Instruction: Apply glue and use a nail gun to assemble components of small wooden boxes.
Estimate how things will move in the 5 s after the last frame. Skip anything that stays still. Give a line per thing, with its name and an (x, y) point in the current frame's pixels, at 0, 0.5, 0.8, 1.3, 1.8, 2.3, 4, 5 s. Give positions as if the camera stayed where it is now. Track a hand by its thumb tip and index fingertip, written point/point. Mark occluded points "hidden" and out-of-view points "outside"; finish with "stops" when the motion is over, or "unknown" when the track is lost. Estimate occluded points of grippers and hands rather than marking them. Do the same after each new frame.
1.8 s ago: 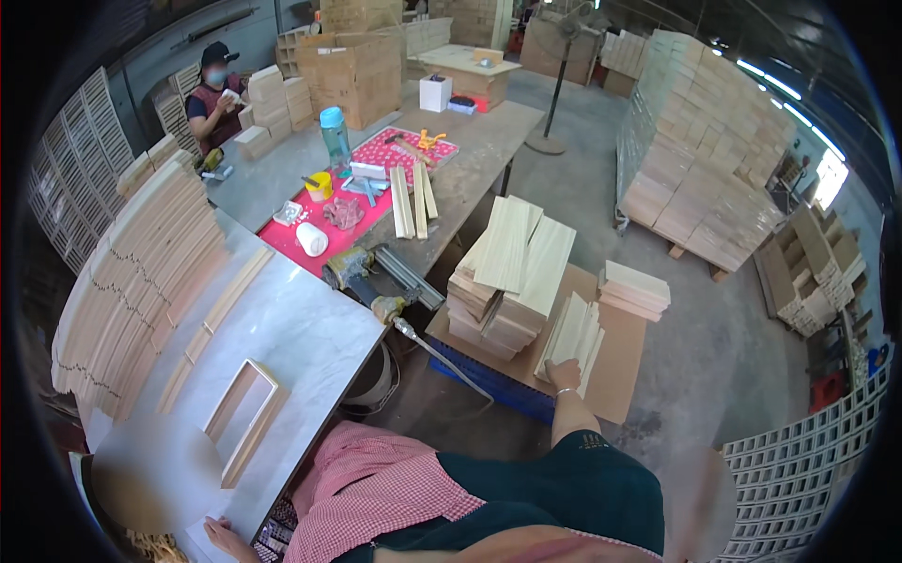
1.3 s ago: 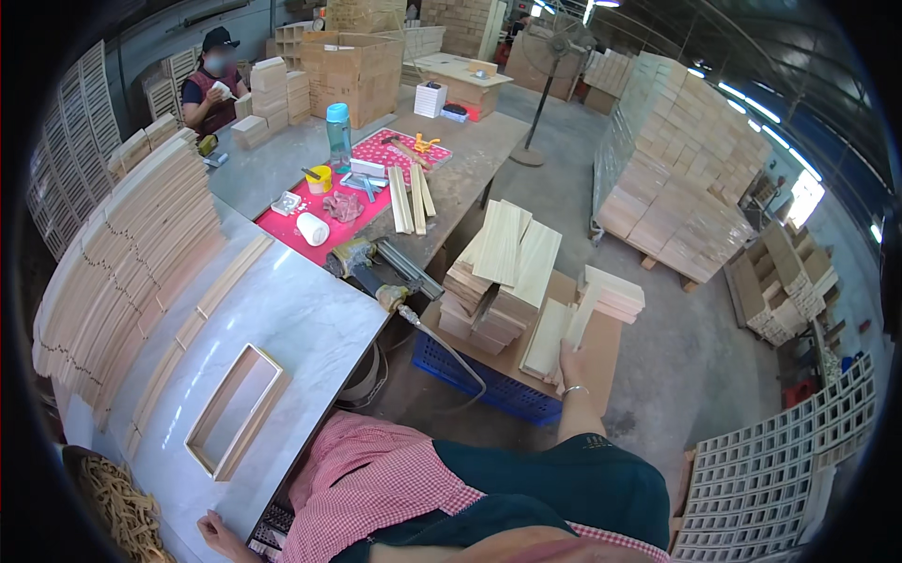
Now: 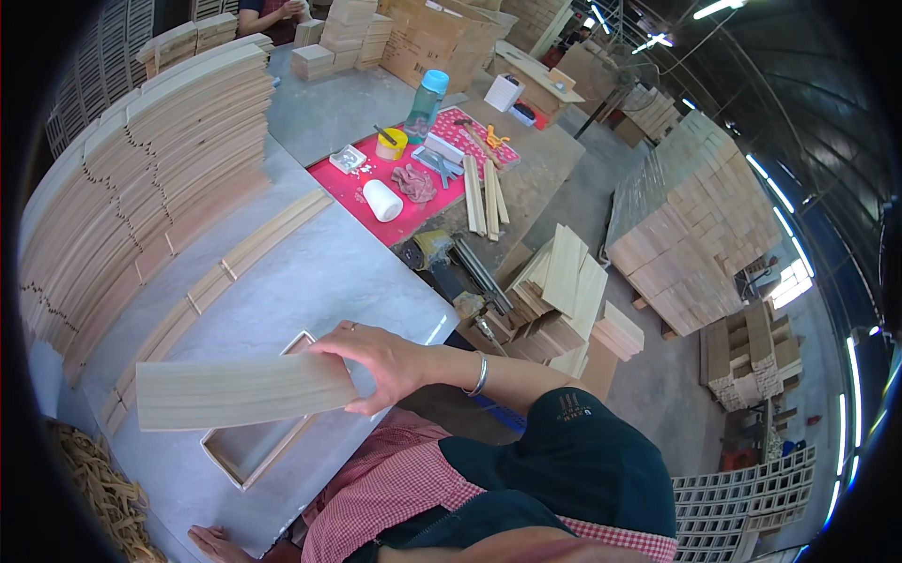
wide thin wooden panel: (242, 391) (232, 395) (225, 397) (258, 407) (313, 427) (321, 440) (271, 455) (259, 465)
left hand: (192, 523)/(205, 525) (185, 511)/(186, 501) (185, 511)/(190, 502) (179, 498)/(176, 493) (171, 491)/(169, 485) (187, 509)/(189, 503) (191, 501)/(192, 504) (197, 499)/(193, 497)
right hand: (354, 402)/(311, 350) (341, 400)/(294, 348) (334, 398)/(285, 347) (366, 410)/(323, 362) (406, 426)/(373, 378) (408, 436)/(374, 388) (372, 458)/(327, 405) (364, 465)/(318, 413)

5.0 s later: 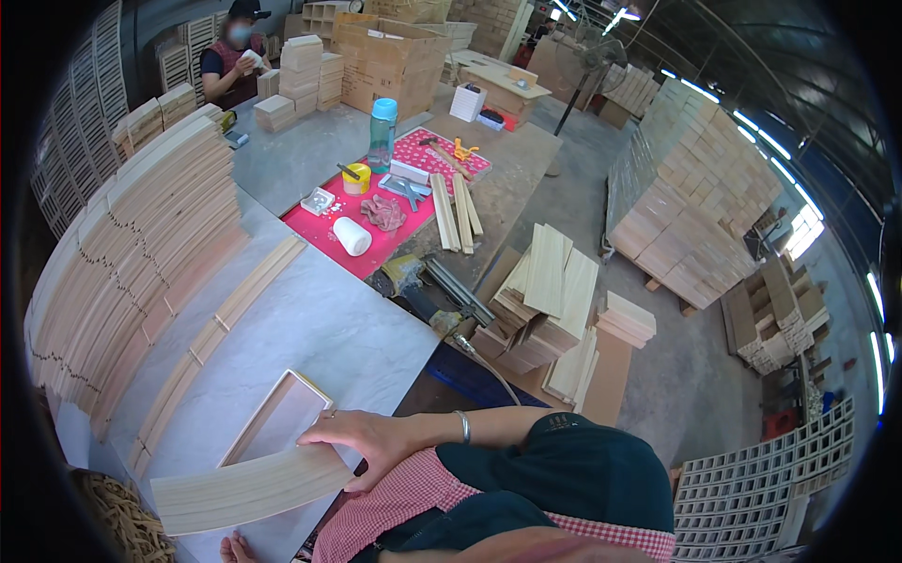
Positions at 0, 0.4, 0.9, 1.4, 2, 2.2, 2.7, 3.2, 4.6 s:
wide thin wooden panel: (251, 488) (245, 491) (235, 483) (230, 485) (252, 506) (257, 514) (258, 516) (248, 503) (269, 480)
left hand: (225, 533)/(223, 531) (225, 537)/(223, 532) (234, 549)/(230, 545) (225, 545)/(222, 539) (196, 522)/(199, 516) (200, 524)/(206, 519) (210, 526)/(215, 522) (219, 530)/(221, 525) outside
right hand: (352, 487)/(303, 442) (347, 487)/(297, 444) (332, 478)/(281, 436) (326, 478)/(277, 439) (360, 496)/(308, 451) (362, 503)/(312, 458) (362, 506)/(312, 462) (352, 498)/(303, 454) (361, 467)/(315, 429)

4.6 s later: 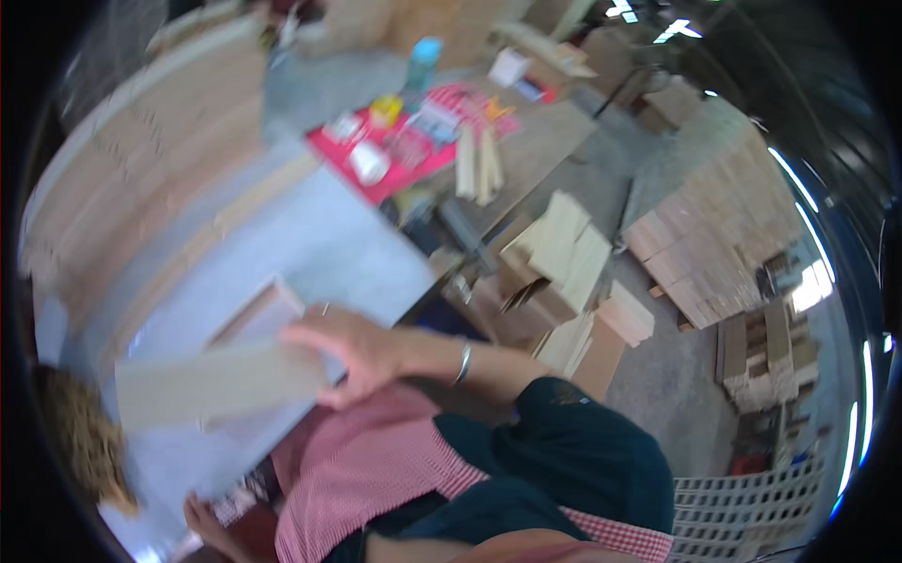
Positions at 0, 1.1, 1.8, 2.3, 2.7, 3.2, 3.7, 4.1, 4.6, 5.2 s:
wide thin wooden panel: (223, 383) (246, 345) stops
left hand: (187, 492)/(188, 485) (216, 419)/(206, 418) (211, 425)/(202, 422) (211, 427)/(203, 424) (211, 425)/(203, 422) (182, 449)/(178, 447) (158, 465)/(154, 451) (170, 459)/(165, 445) (173, 462)/(167, 450) (161, 468)/(153, 455)
right hand: (326, 389)/(286, 334) (326, 298)/(279, 280) (320, 305)/(285, 288) (336, 309)/(326, 299) (330, 311)/(332, 311) (457, 371)/(459, 371) (558, 378)/(559, 383) (573, 372)/(574, 376) (506, 189)/(509, 183) (493, 187)/(503, 191)

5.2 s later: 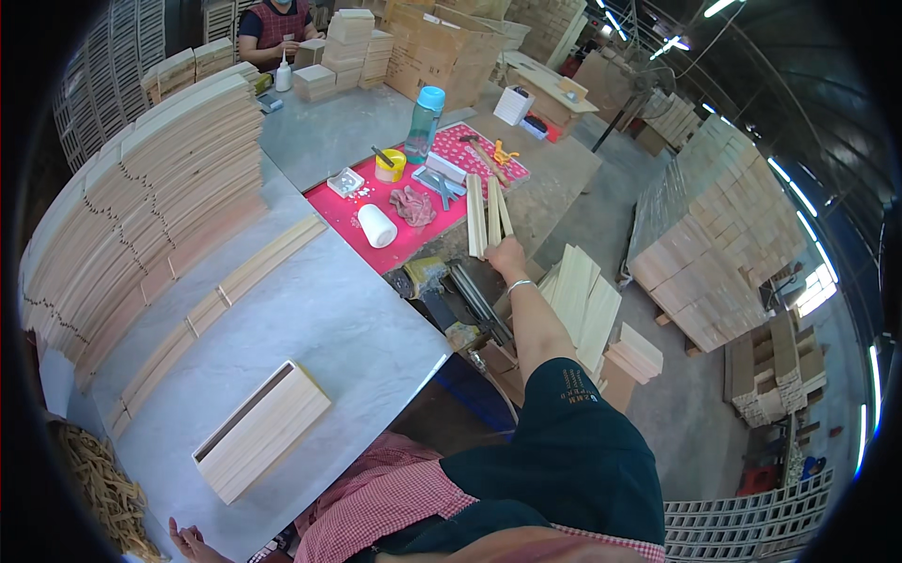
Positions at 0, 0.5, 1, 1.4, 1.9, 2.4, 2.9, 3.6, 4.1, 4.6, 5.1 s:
narrow wooden strip: (493, 210) (533, 186) (329, 326) (245, 422) (220, 461) (231, 491) (264, 503) (237, 402) stops
left hand: (179, 527)/(170, 515) (161, 509)/(146, 490) (283, 455)/(250, 424) (269, 457)/(240, 432) (284, 475)/(261, 450) (216, 525)/(200, 503) (210, 539)/(205, 524) (193, 446)/(188, 436) (193, 443)/(189, 433) (193, 439)/(190, 432) (196, 443)/(196, 439)
right hand: (494, 246)/(503, 248) (521, 242)/(525, 241) (303, 433)/(318, 431) (280, 453)/(281, 450) (296, 464)/(292, 460) (320, 471)/(319, 466) (335, 460)/(322, 451) (294, 344)/(290, 341) (297, 345)/(292, 341) (298, 334)/(294, 332) (303, 337)/(300, 334)

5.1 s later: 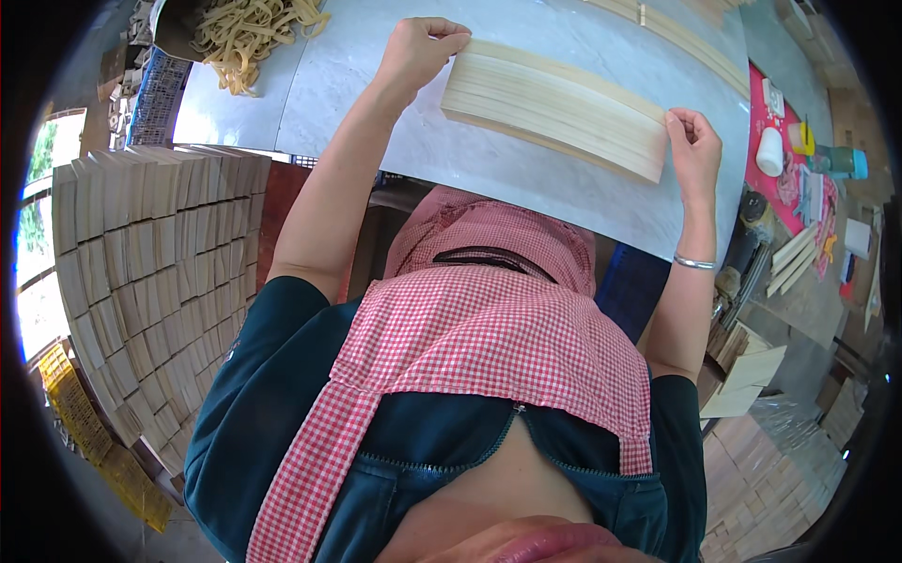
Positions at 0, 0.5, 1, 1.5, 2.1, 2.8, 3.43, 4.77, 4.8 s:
wide thin wooden panel: (555, 111) (562, 113) (564, 115) (566, 115) (579, 114) (592, 122) (586, 119) (560, 115) (561, 115)
narrow wooden strip: (567, 72) (569, 74) (570, 77) (571, 77) (572, 77) (583, 78) (580, 78) hidden hidden
rectangular wooden box frame: (551, 122) (551, 122) (551, 122) (572, 135) (573, 127) (578, 128) hidden hidden hidden
yellow pneumatic nail gun: (750, 232) (750, 232) (750, 232) (750, 232) (750, 232) (750, 232) (750, 232) (721, 235) (721, 234)
left hand: (465, 42)/(463, 40) (449, 63)/(446, 53) (447, 65)/(445, 56) (492, 71)/(481, 34) (606, 165)/(619, 128) (604, 163)/(615, 126) (606, 161)/(614, 124) (632, 174)/(634, 133) (632, 174)/(634, 134)
right hand: (671, 119)/(667, 113) (670, 143)/(671, 132) (664, 143)/(667, 133) (661, 144)/(665, 134) (653, 143)/(660, 135) (647, 189)/(650, 184) (690, 206)/(704, 197) (698, 261)/(702, 261) (697, 260)/(701, 261)

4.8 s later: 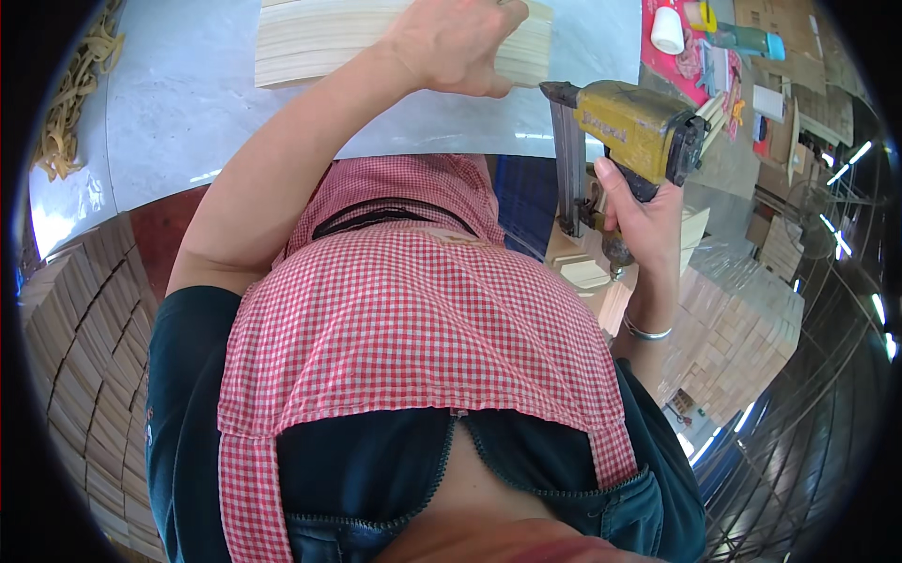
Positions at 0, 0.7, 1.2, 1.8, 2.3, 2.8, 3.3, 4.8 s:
wide thin wooden panel: (402, 39) (400, 44) (398, 48) (401, 51) (403, 48) (436, 27) (458, 31) (447, 21)
rectangular wooden box frame: hidden hidden hidden hidden hidden (445, 54) (465, 59) (436, 45)
yellow pneumatic nail gun: (627, 134) (634, 96) (636, 78) (636, 23) (643, 30) (630, 95) (622, 97) (498, 69)
left hand: (504, 81)/(498, 35) (491, 79)/(489, 29) (509, 72)/(511, 22) (492, 61)/(503, 20) (496, 71)/(510, 6) (373, 63)/(364, 22) (408, 62)/(394, 23) (389, 77)/(377, 17)
right hand: (604, 165)/(607, 163) (605, 126)/(607, 141) (613, 113)/(618, 136) (617, 57)/(627, 88) (612, 63)/(619, 88) (607, 128)/(612, 151) (594, 129)/(601, 149) (476, 128)/(503, 133)

